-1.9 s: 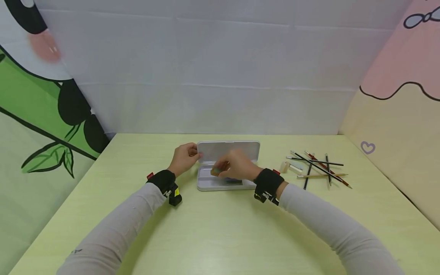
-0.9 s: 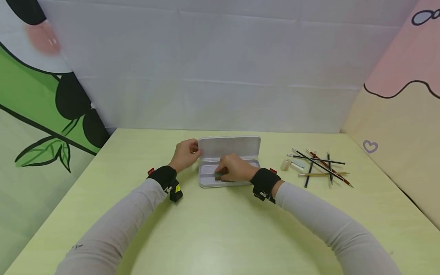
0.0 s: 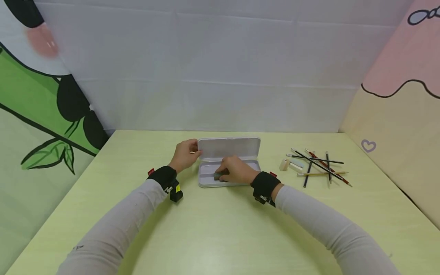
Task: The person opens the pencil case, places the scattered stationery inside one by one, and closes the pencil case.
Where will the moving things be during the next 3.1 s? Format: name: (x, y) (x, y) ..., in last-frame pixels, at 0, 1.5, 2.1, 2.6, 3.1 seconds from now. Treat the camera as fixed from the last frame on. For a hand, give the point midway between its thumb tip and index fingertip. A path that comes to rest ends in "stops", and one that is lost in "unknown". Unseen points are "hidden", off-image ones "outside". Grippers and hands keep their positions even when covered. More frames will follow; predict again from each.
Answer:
beige eraser: (284, 165) (284, 165) (282, 157) (283, 151) (280, 142)
right hand: (212, 176) (274, 150) (277, 159) (278, 149) (275, 141)

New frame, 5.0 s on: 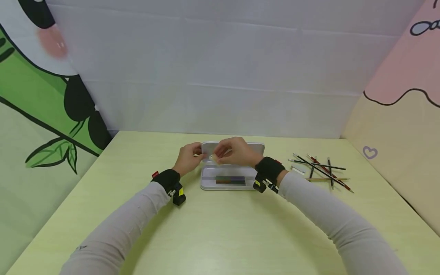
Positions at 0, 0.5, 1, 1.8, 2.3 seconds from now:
beige eraser: (215, 158) (207, 171) (206, 176) stops
right hand: (210, 159) (201, 171) (199, 175) stops

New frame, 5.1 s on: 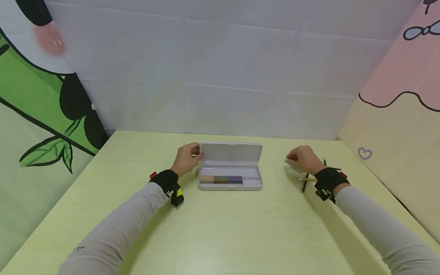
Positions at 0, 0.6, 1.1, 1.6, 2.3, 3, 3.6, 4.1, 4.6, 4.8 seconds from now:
thin pale eraser: (287, 162) (259, 169) (246, 175) (246, 178) stops
right hand: (280, 161) (253, 169) (239, 174) (239, 177) (238, 178) (246, 174) (279, 166) (287, 168) stops

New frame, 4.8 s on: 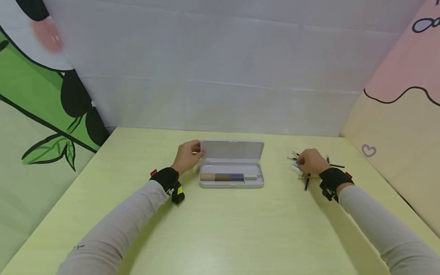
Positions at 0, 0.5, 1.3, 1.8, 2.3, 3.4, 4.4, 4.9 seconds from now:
light blue eraser: (296, 166) (288, 161) (266, 164) (251, 175) (247, 178) (248, 179) stops
right hand: (290, 165) (282, 161) (261, 164) (247, 174) (244, 177) (243, 179) (286, 166) (286, 165)

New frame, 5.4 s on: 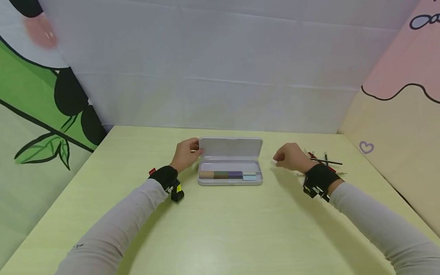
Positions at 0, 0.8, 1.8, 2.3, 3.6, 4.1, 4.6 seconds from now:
white eraser: (274, 162) (254, 175) (248, 178) stops
right hand: (269, 163) (247, 174) (243, 179) stops

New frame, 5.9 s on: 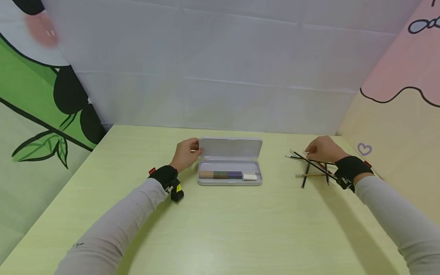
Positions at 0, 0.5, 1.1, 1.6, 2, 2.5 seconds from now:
black pencil with white eraser tip: (315, 165) (314, 164) (313, 156) (307, 143) (294, 133) (281, 126)
right hand: (299, 155) (303, 163) (303, 156) (296, 142) (286, 132) (274, 126)

